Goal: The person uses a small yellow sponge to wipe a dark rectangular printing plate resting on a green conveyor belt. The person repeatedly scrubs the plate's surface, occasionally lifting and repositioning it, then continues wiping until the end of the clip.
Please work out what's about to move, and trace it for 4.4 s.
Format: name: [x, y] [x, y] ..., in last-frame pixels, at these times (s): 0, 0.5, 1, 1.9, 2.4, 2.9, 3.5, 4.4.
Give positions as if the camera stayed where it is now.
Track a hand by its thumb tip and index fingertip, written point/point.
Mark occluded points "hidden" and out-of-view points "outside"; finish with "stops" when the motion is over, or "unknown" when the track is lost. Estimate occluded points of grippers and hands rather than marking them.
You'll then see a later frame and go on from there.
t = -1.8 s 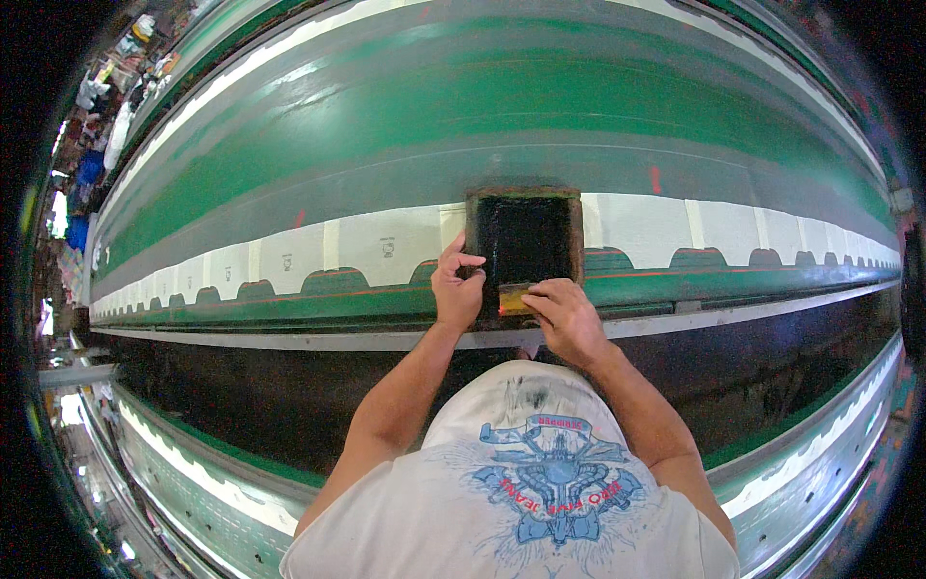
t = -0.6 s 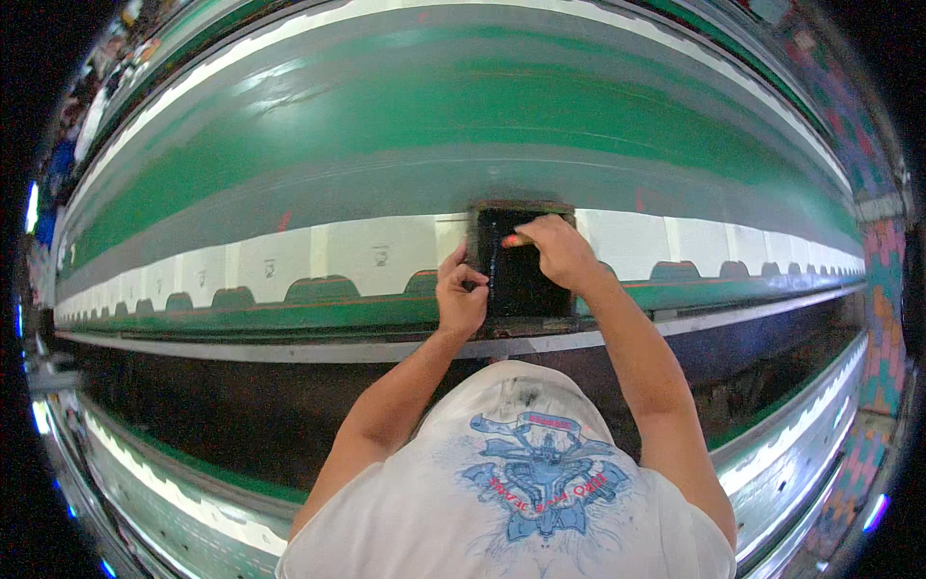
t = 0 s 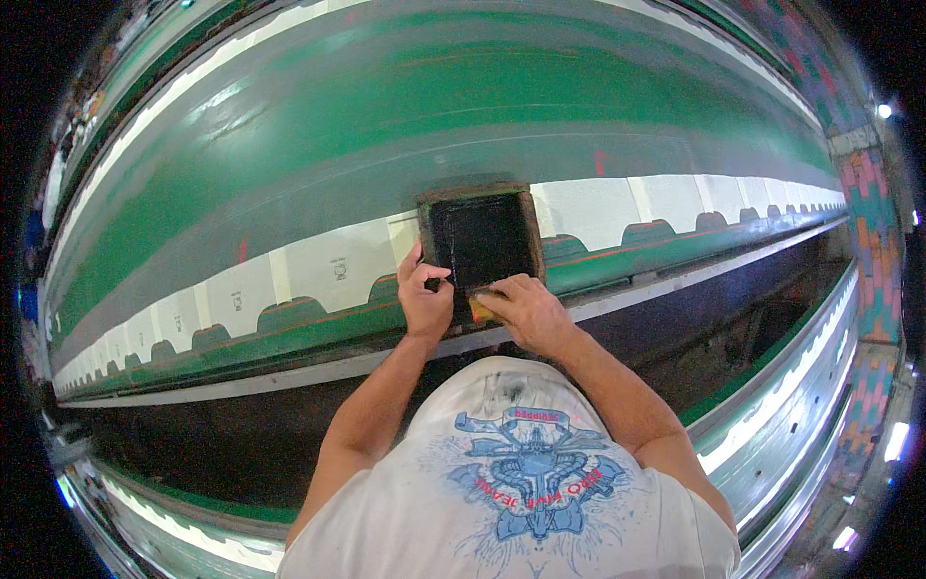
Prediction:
wooden screen printing frame with black ink: [482, 250] [549, 233] [596, 229] [585, 225] [584, 226] [590, 230] [639, 214] [663, 218]
small yellow-orange squeegee: [489, 305] [561, 285] [611, 271] [596, 244] [591, 193] [600, 271] [643, 262] [681, 244]
left hand: [441, 281]/[445, 275] [505, 263]/[514, 257] [551, 254]/[547, 225] [552, 252]/[553, 248] [551, 255]/[553, 249] [554, 255]/[558, 230] [602, 241]/[610, 232] [639, 238]/[642, 234]
right hand: [503, 317]/[485, 296] [595, 279]/[598, 261] [621, 291]/[618, 272] [605, 251]/[588, 246] [601, 205]/[581, 192] [609, 283]/[594, 267] [669, 259]/[674, 240] [691, 246]/[678, 239]

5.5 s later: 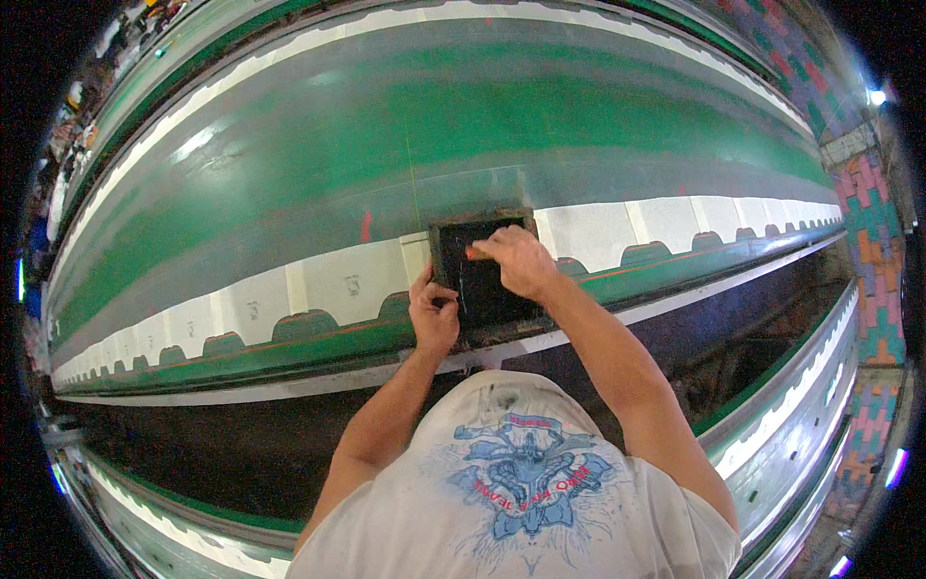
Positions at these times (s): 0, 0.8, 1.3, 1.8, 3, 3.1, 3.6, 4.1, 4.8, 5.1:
wooden screen printing frame with black ink: [486, 272] [543, 257] [595, 252] [587, 254] [590, 256] [590, 255] [609, 245] [662, 234] [653, 236] [654, 237]
small yellow-orange squeegee: [485, 250] [550, 302] [609, 289] [602, 271] [599, 273] [602, 284] [614, 292] [665, 271] [675, 267] [670, 230]
left hand: [449, 303]/[452, 300] [499, 287]/[505, 285] [549, 275]/[545, 251] [553, 276]/[554, 271] [558, 277]/[561, 275] [558, 276]/[561, 274] [571, 269]/[579, 266] [625, 251]/[628, 248] [627, 253]/[629, 250] [628, 259]/[629, 256]
right hand: [501, 261]/[478, 248] [567, 313]/[557, 298] [625, 297]/[617, 284] [615, 270]/[598, 266] [612, 279]/[594, 266] [614, 291]/[597, 277] [646, 285]/[651, 263] [694, 273]/[697, 254] [684, 275]/[675, 263] [681, 233]/[668, 226]

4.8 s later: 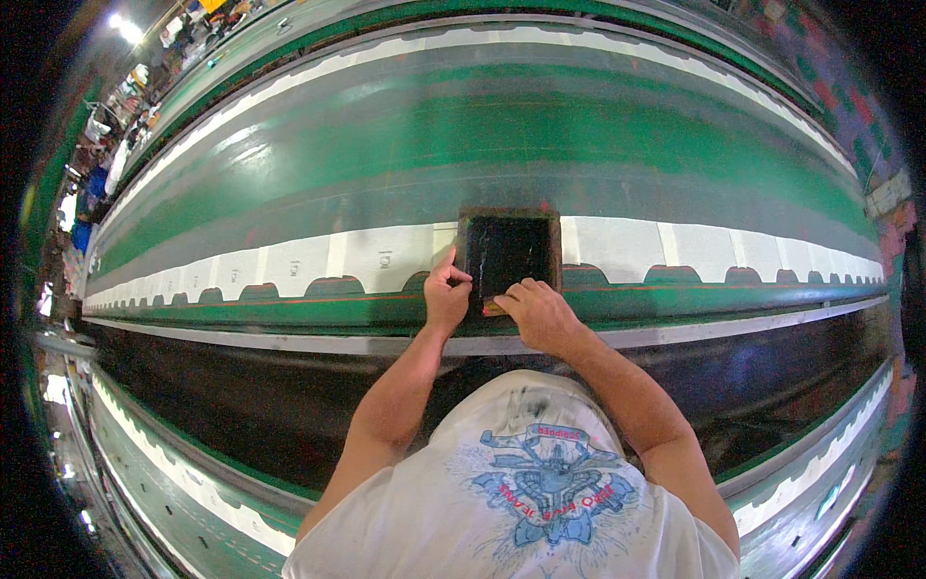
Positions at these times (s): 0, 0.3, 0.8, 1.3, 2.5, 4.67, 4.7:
wooden screen printing frame with black ink: [509, 268] [512, 269] [511, 269] [506, 274] [618, 266] stops
small yellow-orange squeegee: [501, 305] [507, 259] [502, 303] [496, 277] [622, 304] [625, 316] [628, 312]
left hand: [465, 284]/[465, 281] [468, 291]/[467, 287] [470, 293]/[470, 289] [467, 294]/[469, 290] [570, 289]/[569, 274] [575, 288]/[583, 261] [579, 286]/[587, 260]
right hand: [516, 318]/[500, 300] [526, 264]/[507, 254] [515, 304]/[499, 299] [509, 286]/[492, 271] [638, 317]/[634, 302] [640, 328]/[639, 302] [646, 323]/[649, 297]

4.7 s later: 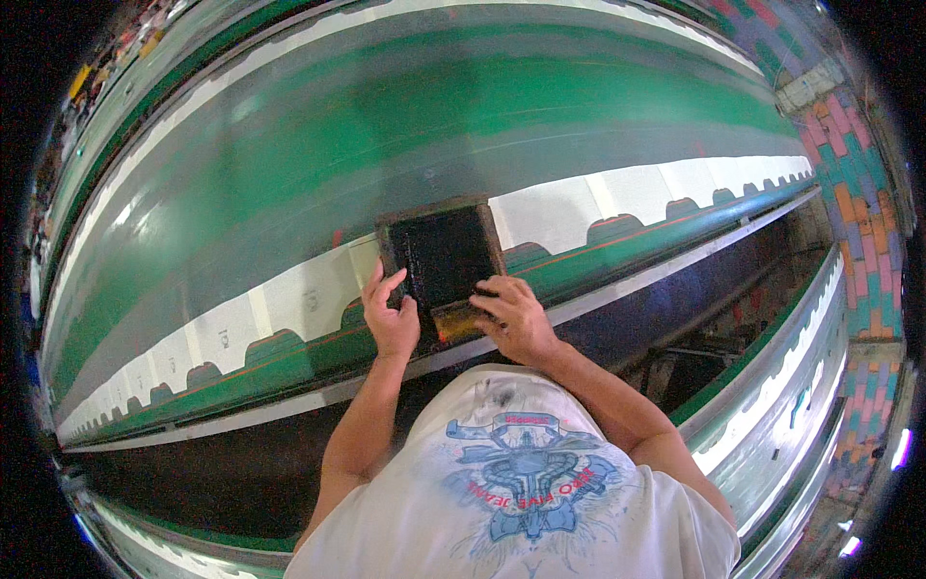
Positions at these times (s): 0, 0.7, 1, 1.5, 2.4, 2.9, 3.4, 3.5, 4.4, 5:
wooden screen printing frame with black ink: [443, 266] [556, 231] [545, 231] [553, 229] [554, 235] [576, 221] [637, 206] stops
small yellow-orange squeegee: [457, 323] [578, 275] [570, 276] [554, 202] [564, 253] [588, 266] [656, 244] [658, 244] [639, 193] [636, 179]
left hand: [405, 302]/[403, 274] [509, 258]/[509, 246] [510, 258]/[511, 249] [518, 259]/[519, 254] [521, 260]/[524, 260] [539, 248]/[544, 249] [601, 228]/[604, 227] [601, 228]/[603, 227] [604, 227]/[608, 225] [607, 229]/[611, 228]
right hand: [486, 325]/[477, 299] [600, 288]/[598, 265] [585, 288]/[572, 269] [571, 206]/[551, 197] [579, 256]/[557, 244] [605, 274]/[595, 257] [668, 250]/[663, 238] [670, 249]/[665, 238] [651, 201]/[635, 189] [648, 187]/[633, 179]

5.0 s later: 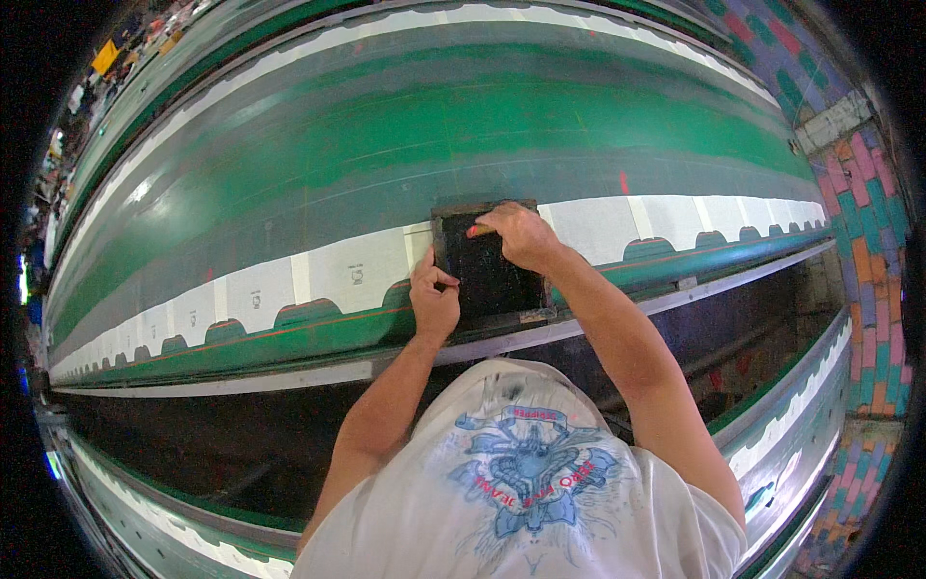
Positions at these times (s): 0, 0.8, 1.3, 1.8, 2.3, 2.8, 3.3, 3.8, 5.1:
wooden screen printing frame with black ink: [489, 265] [505, 256] [596, 242] [585, 246] [595, 243] [599, 245] [597, 247] [647, 234] [666, 239]
small yellow-orange squeegee: [485, 227] [513, 305] [609, 285] [604, 285] [594, 228] [596, 224] [608, 282] [655, 276] [674, 218]
left hand: [450, 285]/[450, 285] [463, 281]/[465, 281] [551, 262]/[552, 261] [551, 264]/[552, 261] [559, 266]/[562, 264] [564, 264]/[568, 264] [562, 266]/[566, 264] [614, 253]/[621, 250] [641, 252]/[646, 251]
right hand: [503, 238]/[479, 228] [530, 316]/[517, 298] [624, 294]/[617, 280] [621, 291]/[607, 281] [610, 238]/[591, 224] [614, 229]/[591, 221] [623, 290]/[605, 275] [667, 283]/[663, 270] [685, 225]/[673, 214]

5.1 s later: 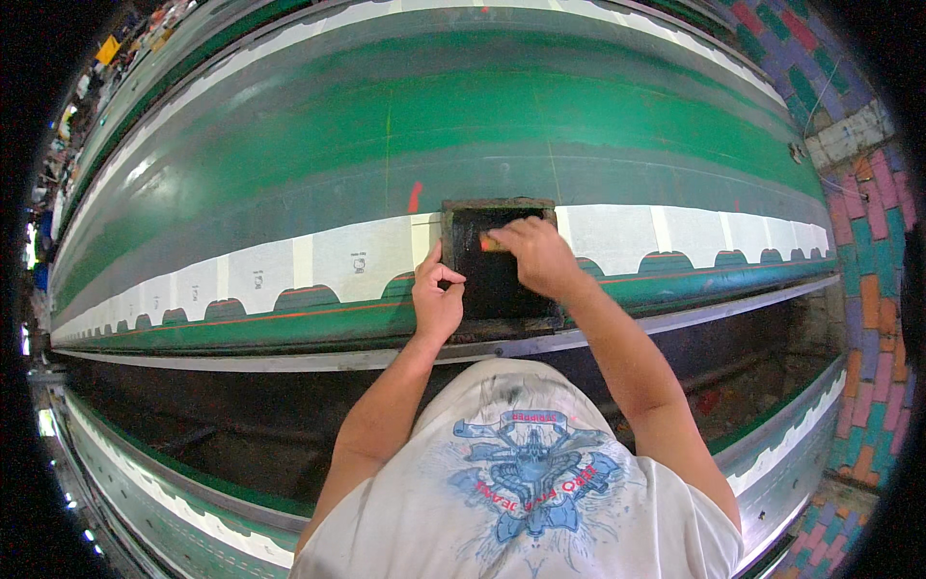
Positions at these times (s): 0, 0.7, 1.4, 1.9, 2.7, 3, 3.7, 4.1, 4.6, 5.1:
wooden screen printing frame with black ink: [499, 266] [499, 264] [534, 252] [615, 253] [605, 250] [611, 249] [613, 253] [608, 256] [680, 247] [682, 252]
small yellow-orange squeegee: [498, 240] [496, 241] [533, 307] [624, 297] [620, 276] [617, 232] [618, 236] [624, 294] [688, 289] [705, 289]
left hand: [456, 283]/[456, 283] [460, 284]/[460, 284] [487, 277]/[490, 277] [566, 268]/[568, 266] [566, 269]/[567, 267] [571, 269]/[573, 269] [575, 272]/[578, 273] [571, 272]/[575, 272] [645, 266]/[651, 264] [656, 266]/[660, 265]
right hand: [518, 251]/[496, 235] [517, 251]/[492, 233] [549, 321]/[540, 301] [639, 311]/[634, 298] [636, 276]/[619, 268] [631, 244]/[614, 229] [632, 249]/[614, 230] [636, 305]/[623, 287] [695, 301]/[696, 284] [709, 300]/[706, 284]

